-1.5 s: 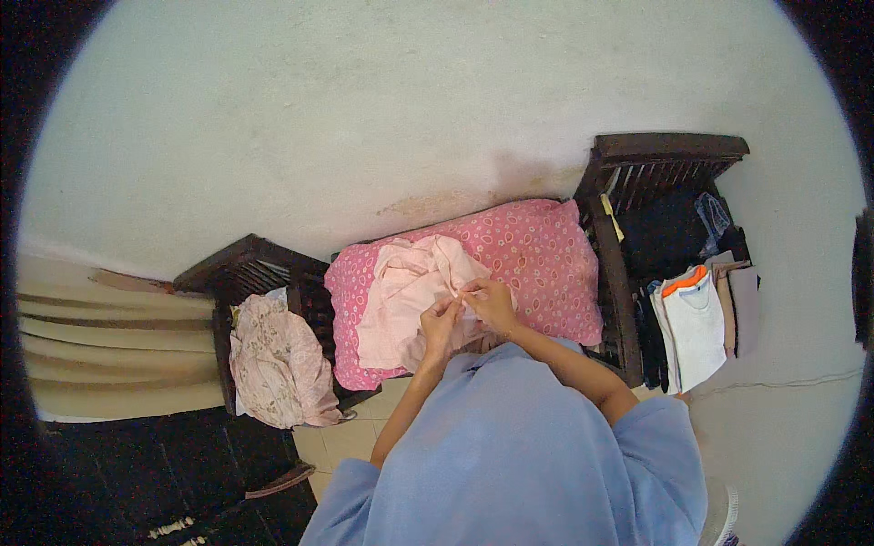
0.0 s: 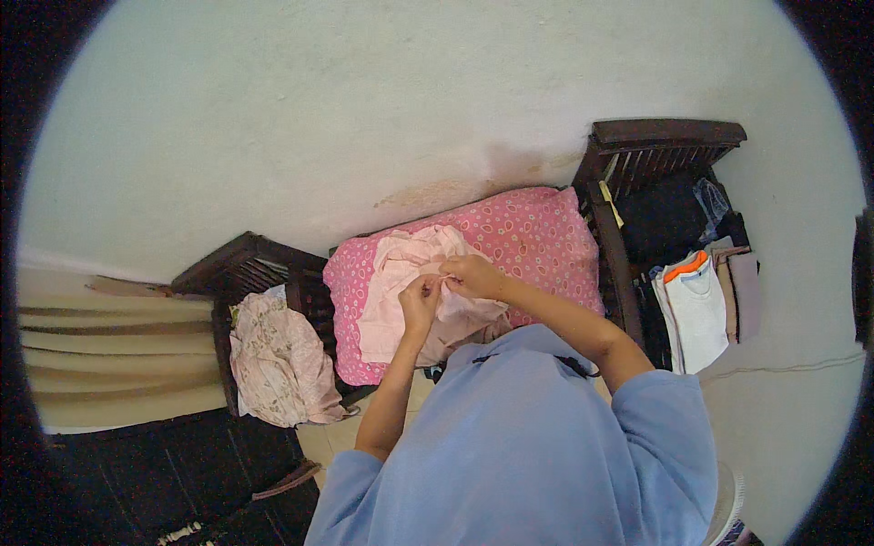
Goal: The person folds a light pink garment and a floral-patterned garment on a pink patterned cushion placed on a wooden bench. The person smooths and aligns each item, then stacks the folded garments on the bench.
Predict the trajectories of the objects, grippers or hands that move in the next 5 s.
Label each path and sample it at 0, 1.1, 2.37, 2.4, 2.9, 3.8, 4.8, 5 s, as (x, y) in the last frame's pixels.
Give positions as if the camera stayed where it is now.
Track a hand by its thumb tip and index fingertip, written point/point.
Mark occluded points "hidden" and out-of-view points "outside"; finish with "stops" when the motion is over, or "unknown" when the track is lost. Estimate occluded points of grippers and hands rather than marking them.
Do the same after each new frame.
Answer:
light pink shirt: (417, 300) (439, 278) (445, 282) (449, 285) (478, 263) (390, 251) (435, 278) (418, 285)
left hand: (437, 283)/(435, 279) (432, 279)/(418, 273) (405, 241)/(418, 241) (412, 237)/(426, 236) (398, 284)/(379, 278) (256, 228)/(269, 216) (353, 283)/(367, 274) (341, 325)/(351, 309)
right hand: (449, 283)/(445, 277) (499, 239)/(494, 225) (604, 214)/(603, 207) (607, 214)/(604, 208) (523, 239)/(521, 243) (559, 198)/(536, 196) (496, 291)/(499, 268) (475, 290)/(475, 260)

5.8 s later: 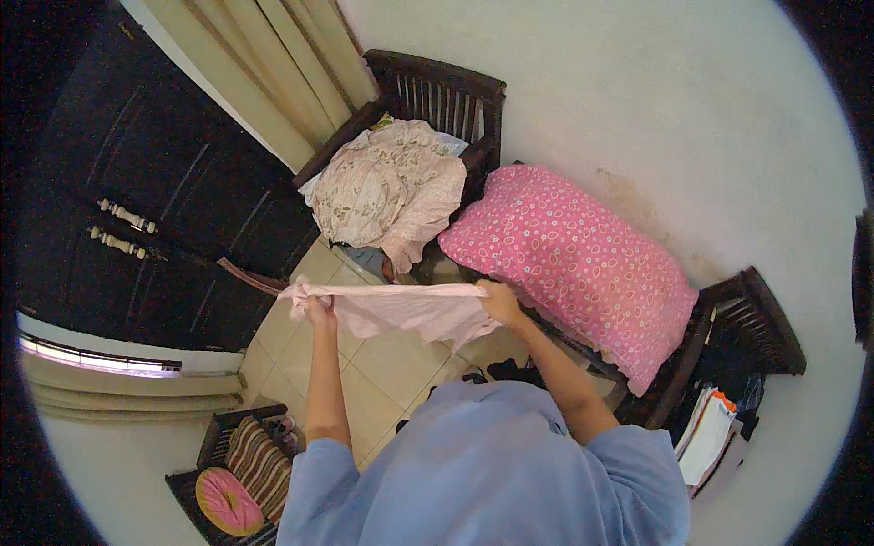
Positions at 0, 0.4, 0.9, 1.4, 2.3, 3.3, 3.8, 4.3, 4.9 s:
light pink shirt: (403, 307) (501, 274) (630, 226) (604, 252) (590, 262) (664, 188) (627, 252) (613, 254) (602, 265)
left hand: (311, 289)/(307, 282) (388, 211)/(365, 203) (579, 129)/(571, 112) (564, 186)/(547, 163) (487, 249)/(469, 242) (562, 101)/(569, 107) (510, 215)/(504, 217) (475, 220)/(471, 222) (461, 240)/(457, 243)
right hand: (483, 299)/(477, 288) (608, 293)/(607, 277) (710, 239)/(713, 232) (669, 261)/(686, 259) (601, 330)/(589, 331) (749, 254)/(744, 245) (657, 340)/(655, 337) (661, 351)/(656, 343) (628, 374)/(625, 375)

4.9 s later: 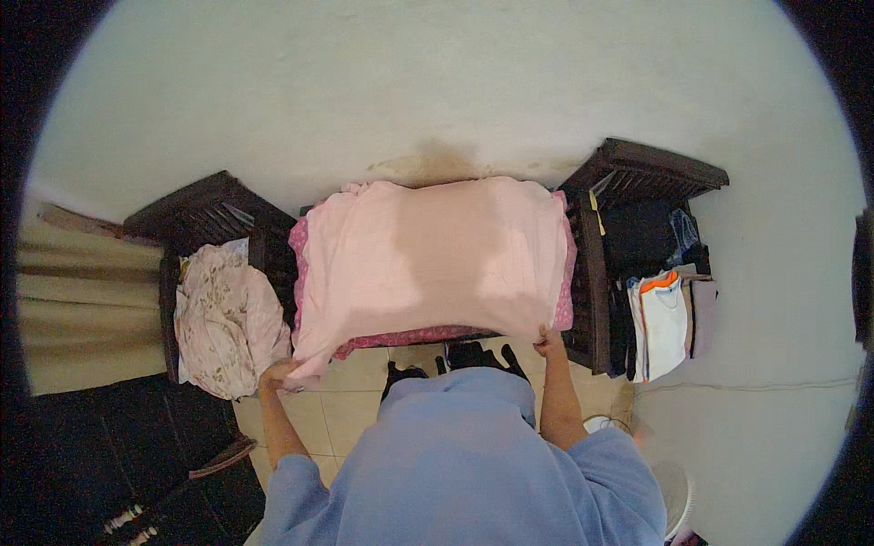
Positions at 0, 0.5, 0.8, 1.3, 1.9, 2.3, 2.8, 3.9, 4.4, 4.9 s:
light pink shirt: (434, 259) (435, 230) (441, 236) (433, 235) (430, 245) (421, 250) (419, 254) (438, 248) (454, 248) (409, 247)
left hand: (298, 360)/(299, 359) (324, 251)/(308, 238) (327, 276)/(323, 279) (306, 280)/(307, 276) (323, 293)/(316, 288) (315, 299)/(301, 295) (295, 295)/(298, 300) (323, 291)/(306, 286) (380, 285)/(375, 265) (365, 287)/(357, 269)
right hand: (540, 319)/(538, 320) (553, 252)/(544, 257) (544, 281)/(537, 289) (544, 272)/(544, 270) (542, 282)/(536, 287) (536, 281)/(528, 285) (529, 285)/(524, 287) (556, 273)/(555, 269) (605, 268)/(603, 264) (489, 256)/(487, 247)

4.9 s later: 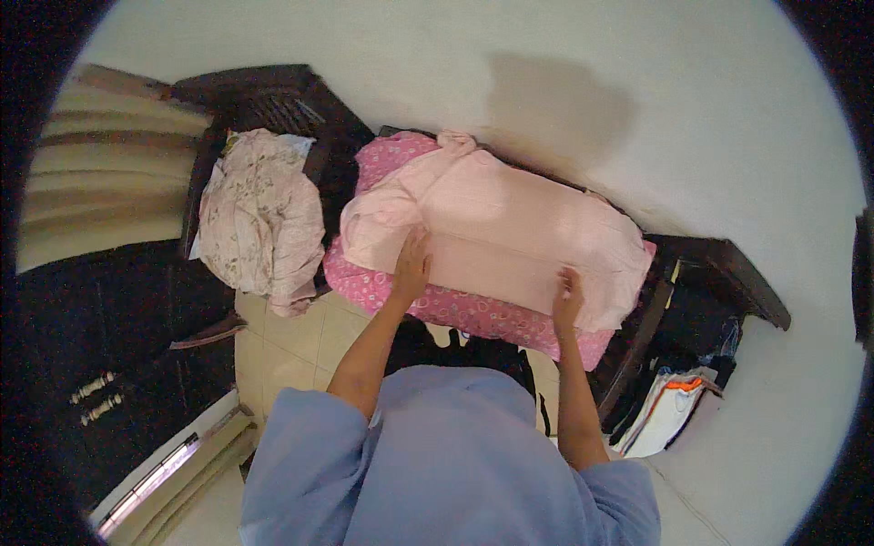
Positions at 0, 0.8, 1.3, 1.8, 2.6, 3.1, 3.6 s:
light pink shirt: (494, 235) (474, 228) (458, 219) (496, 228) (519, 242) (528, 239) (538, 248)
left hand: (429, 255)/(429, 233) (366, 219)/(358, 209) (404, 266)/(421, 260) (402, 220)/(419, 234) (380, 239)/(391, 237) (385, 242)/(367, 237) (461, 226)/(467, 217)
right hand: (566, 283)/(569, 273) (396, 282)/(393, 270) (445, 232)/(424, 234) (548, 286)/(563, 281) (602, 289)/(595, 279) (567, 269)/(569, 276) (563, 306)/(569, 307)

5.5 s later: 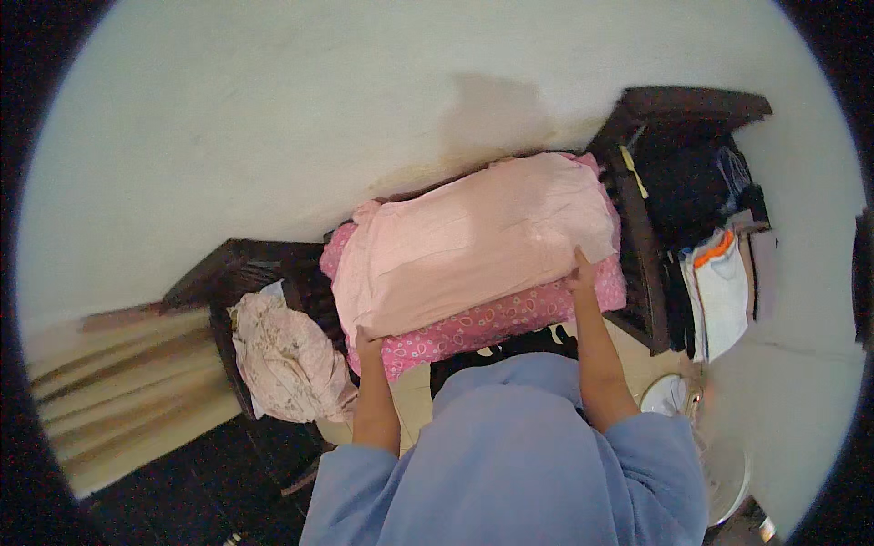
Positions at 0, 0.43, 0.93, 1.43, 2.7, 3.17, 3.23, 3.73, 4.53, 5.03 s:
light pink shirt: (471, 248) (477, 247) (474, 248) (470, 252) (463, 280) (464, 278) (465, 278) (468, 275) (460, 276) (447, 279)
left hand: (359, 325)/(368, 317) (380, 339)/(378, 338) (398, 236)/(399, 217) (386, 241)/(389, 227) (372, 306)/(357, 301) (387, 263)/(383, 256) (397, 261)/(395, 255) (392, 258)/(390, 265) (342, 287)/(337, 288) (316, 325)/(318, 320)
right hand: (577, 247)/(570, 245) (603, 256)/(608, 254) (559, 199)/(556, 187) (496, 194)/(482, 180) (578, 231)/(574, 216) (554, 204)/(555, 205) (556, 200)/(556, 204) (537, 214)/(533, 202) (562, 203)/(571, 203) (527, 213)/(522, 204)

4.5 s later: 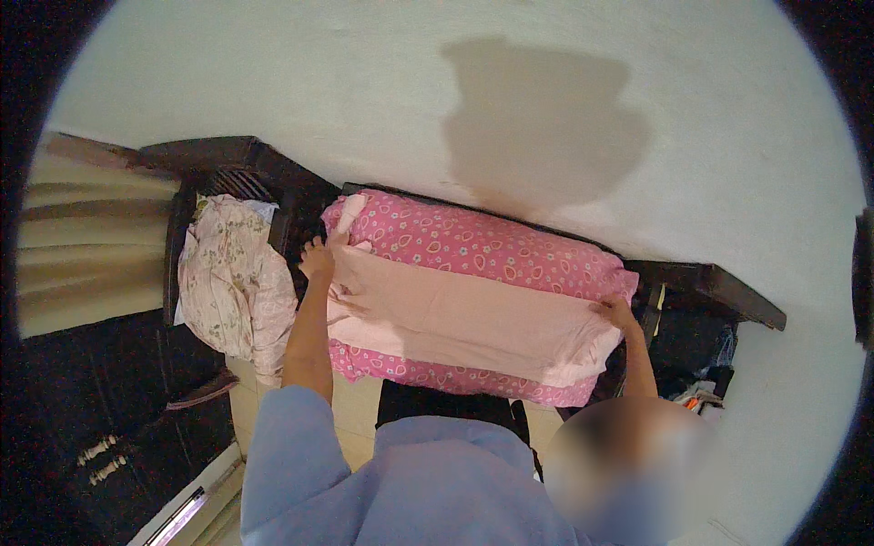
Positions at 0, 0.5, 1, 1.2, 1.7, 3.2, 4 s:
light pink shirt: (464, 317) (454, 317) (444, 310) (442, 312) (436, 309) (457, 319) (461, 317)
left hand: (326, 250)/(318, 247) (276, 278)/(280, 272) (335, 264)/(334, 267) (342, 247)/(336, 249) (345, 242)/(337, 238) (378, 268)/(388, 253) (379, 266)/(375, 262)
right hand: (593, 305)/(598, 308) (564, 300)/(565, 290) (422, 274)/(426, 265) (414, 267)/(418, 261) (423, 261)/(426, 258) (410, 328)/(403, 308) (496, 352)/(497, 344)

